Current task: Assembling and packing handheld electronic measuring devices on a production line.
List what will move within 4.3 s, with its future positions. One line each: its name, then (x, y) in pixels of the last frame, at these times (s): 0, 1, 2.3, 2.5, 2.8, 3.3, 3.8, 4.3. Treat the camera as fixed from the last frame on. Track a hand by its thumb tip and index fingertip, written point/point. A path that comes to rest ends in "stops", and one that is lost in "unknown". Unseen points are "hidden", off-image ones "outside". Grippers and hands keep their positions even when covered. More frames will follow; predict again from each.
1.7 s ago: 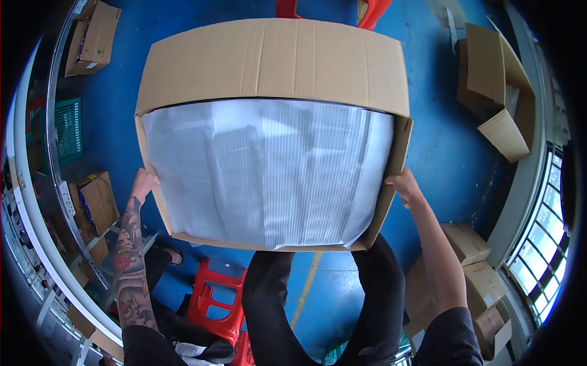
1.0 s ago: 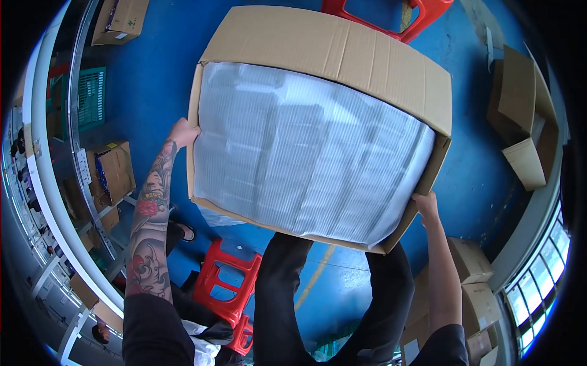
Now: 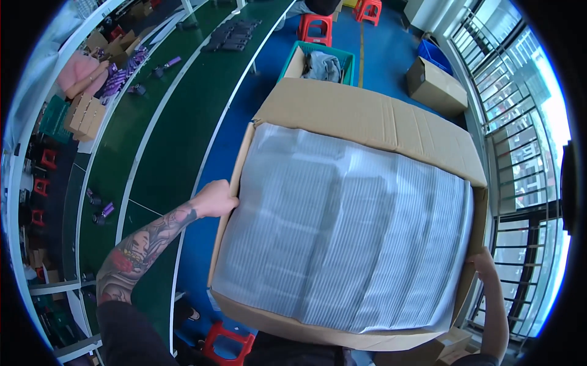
large open cardboard box: (349, 220) (349, 92) (338, 90) (332, 72) stops
white foam sheet: (344, 229) (349, 74) (334, 75) (333, 64) stops
black handheld device with purple batteries: (165, 67) (165, 67) (165, 67) (165, 67) (165, 67) (183, 73) (172, 72) (168, 30)
black plastic handle cover: hidden hidden (211, 58) (211, 58) (211, 58) (202, 69) (199, 65) (168, 9)
left hand: (232, 199)/(224, 204) (269, 78)/(265, 82) (297, 126)/(293, 116) (300, 116)/(296, 107) (209, 119)/(197, 112) (188, 96)/(172, 98) (176, 101)/(177, 104) (176, 86)/(189, 73)
right hand: (467, 256)/(465, 249) (446, 157)/(443, 155) (417, 130)/(420, 122) (386, 112)/(387, 103) (282, 108)/(277, 106) (232, 112)/(223, 103) (237, 110)/(224, 104) (219, 81)/(209, 71)

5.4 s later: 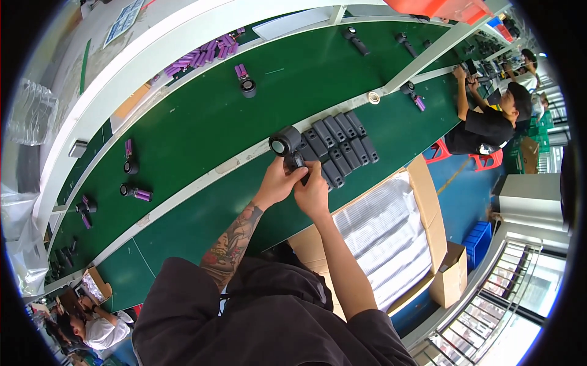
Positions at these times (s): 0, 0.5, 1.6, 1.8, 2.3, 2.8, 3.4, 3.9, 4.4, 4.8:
black handheld device with purple batteries: (289, 152) (289, 136) (334, 71) stops
black handheld device with purple batteries: (245, 81) (253, 84) (205, 181) (234, 189) (262, 195) (270, 196) (293, 186) (285, 171) (248, 120) (227, 100)
black plastic handle cover: (297, 167) (290, 149) (336, 78) stops
black plastic handle cover: (316, 195) (316, 195) (287, 208) (293, 203) (293, 213) (282, 218) (296, 206) (291, 186) (246, 129) (227, 109)
left hand: (302, 174)/(300, 161) (255, 104)/(245, 88) (193, 163)/(208, 156) (228, 164)/(242, 158) (265, 176)/(276, 162) (284, 187)/(286, 158) (294, 195)/(302, 171) (296, 195)/(297, 177) (253, 136)/(245, 128) (227, 111)/(209, 106)
right hand: (295, 180)/(307, 169) (289, 156)/(284, 160) (296, 209)/(298, 197) (303, 199)/(298, 189) (313, 195)/(302, 182) (292, 207)/(296, 186) (297, 203)/(305, 187) (297, 199)/(303, 182) (328, 224)/(338, 211) (361, 274)/(374, 275)

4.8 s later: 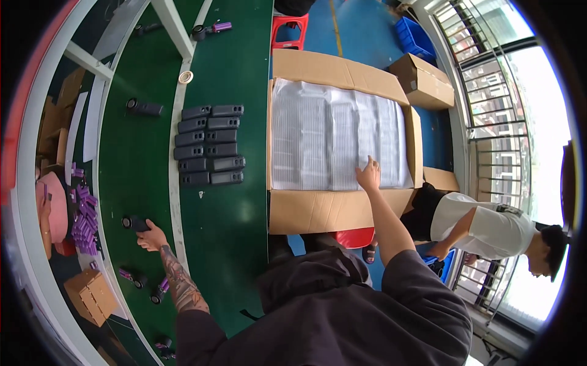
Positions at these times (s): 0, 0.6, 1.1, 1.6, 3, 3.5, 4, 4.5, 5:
white foam sheet: (339, 137) (336, 135) (363, 205) (387, 245) (436, 208) stops
black handheld device with purple batteries: (135, 223) (123, 225) (133, 205) stops
black handheld device with purple batteries: (131, 277) (131, 277) (131, 277) (131, 277) (131, 277) (131, 277) (127, 248) (127, 248) (161, 315)
black plastic handle cover: (142, 226) (129, 229) (142, 209) stops
black plastic handle cover: hidden hidden (274, 176) (274, 176) (274, 176) (274, 176) (287, 184) (291, 205) (205, 270)
left hand: (146, 221)/(137, 234) (134, 212)/(133, 218) (346, 226)/(364, 209) (378, 250)/(384, 245) (243, 238)/(239, 233) (201, 216)/(188, 214) (146, 243)/(134, 252) (141, 232)/(132, 236) (160, 251)/(162, 227)
right hand: (357, 169)/(367, 157) (353, 156)/(357, 154) (369, 227)/(359, 221) (383, 256)/(381, 250) (327, 196)/(321, 191) (289, 171)/(282, 162) (302, 181)/(296, 170) (313, 189)/(306, 186) (244, 211)/(225, 201)

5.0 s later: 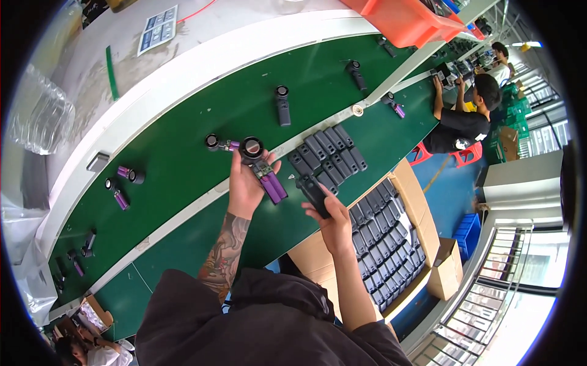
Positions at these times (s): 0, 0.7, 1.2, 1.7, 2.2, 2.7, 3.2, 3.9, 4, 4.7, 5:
black handheld device with purple batteries: (260, 167) (288, 176) (288, 174) (231, 141) (199, 137) (228, 132) stops
black handheld device with purple batteries: (223, 144) (223, 144) (223, 144) (223, 144) (223, 144) (250, 117) (290, 142) (311, 180) (310, 184) (319, 186) (322, 192)
black plastic handle cover: (315, 195) (297, 197) (300, 186) (223, 155) (181, 153) (198, 149) (243, 138) stops
black plastic handle cover: (351, 211) (351, 211) (351, 211) (351, 211) (336, 218) (359, 223) (329, 207) (308, 201) (307, 203) (311, 204) (313, 208)
left hand: (235, 150)/(259, 145) (293, 183)/(296, 160) (301, 198)/(300, 179) (224, 157)/(218, 155) (175, 144)/(157, 134) (214, 123)/(209, 110) (229, 126)/(250, 132) (294, 182)/(303, 175) (297, 187)/(305, 179) (307, 205)/(312, 191) (308, 213)/(311, 194)
right hand: (324, 206)/(318, 189) (299, 210)/(306, 185) (296, 205)/(303, 187) (326, 222)/(330, 213) (331, 225)/(336, 216) (346, 230)/(350, 222) (324, 216)/(319, 203) (292, 214)/(302, 197) (289, 220)/(295, 207) (301, 213)/(301, 200) (311, 203)/(300, 200)

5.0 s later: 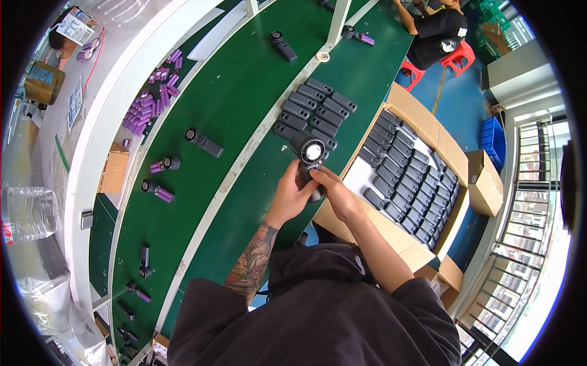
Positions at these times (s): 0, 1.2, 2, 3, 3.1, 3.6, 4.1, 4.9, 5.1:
black handheld device with purple batteries: (310, 165) (299, 151) (293, 191) (235, 110) stops
black handheld device with purple batteries: (165, 165) (165, 165) (218, 151) (238, 195) (250, 194) (267, 188) (291, 168) (306, 167) (300, 164)
black plastic handle cover: (313, 180) (309, 168) (300, 198) (245, 112) stops
black plastic handle cover: (370, 157) (370, 157) (370, 157) (361, 158) (358, 157) (357, 151) (355, 171) (315, 184) (315, 179)
left hand: (317, 182)/(313, 162) (245, 162)/(249, 155) (225, 158)/(212, 153) (209, 198)/(223, 190) (222, 197)/(235, 192) (241, 197)/(249, 196) (260, 179)/(270, 174) (307, 180)/(307, 164) (312, 179)/(305, 159)
right hand: (315, 171)/(305, 172) (310, 173)/(300, 167) (286, 204)/(286, 206) (356, 172)/(361, 162) (354, 170)/(359, 161) (353, 164)/(354, 156) (356, 178)/(352, 166) (311, 199)/(318, 172) (312, 200)/(315, 173)

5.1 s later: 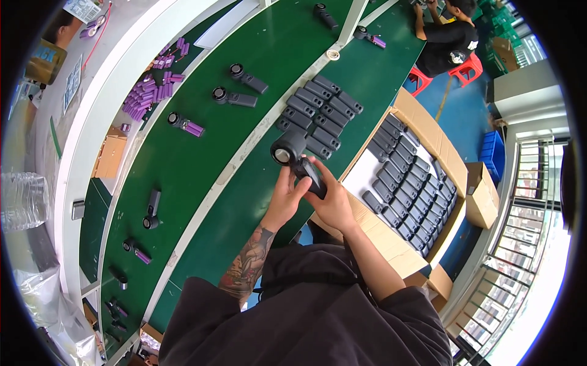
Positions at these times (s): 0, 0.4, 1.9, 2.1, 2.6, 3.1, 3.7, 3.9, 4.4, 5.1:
black handheld device with purple batteries: (296, 160) (295, 154) (238, 138) (198, 133) (204, 129) stops
black handheld device with purple batteries: (185, 124) (185, 124) (185, 124) (185, 124) (212, 87) (216, 100) (217, 177) (239, 181) (258, 183) (273, 168)
black plastic handle cover: (311, 178) (306, 171) (250, 144) (208, 137) (216, 135) stops
black plastic handle cover: (378, 152) (378, 152) (378, 152) (378, 152) (377, 154) (365, 167) (264, 210) (248, 232) (192, 267) (226, 237)
left hand: (309, 177)/(304, 156) (310, 169)/(305, 149) (241, 157)/(239, 152) (202, 147)/(201, 148) (209, 113)/(193, 112) (219, 113)/(217, 116) (242, 163)/(254, 158) (263, 160)/(273, 156) (272, 167)/(284, 157) (297, 173)/(294, 153)
right hand: (307, 197)/(313, 171) (308, 185)/(308, 168) (339, 163)/(340, 155) (371, 166)/(375, 153) (376, 177)/(381, 170) (361, 196)/(361, 183) (331, 187)/(313, 175) (333, 178)/(319, 170) (318, 183)/(313, 161) (305, 189)/(304, 159)

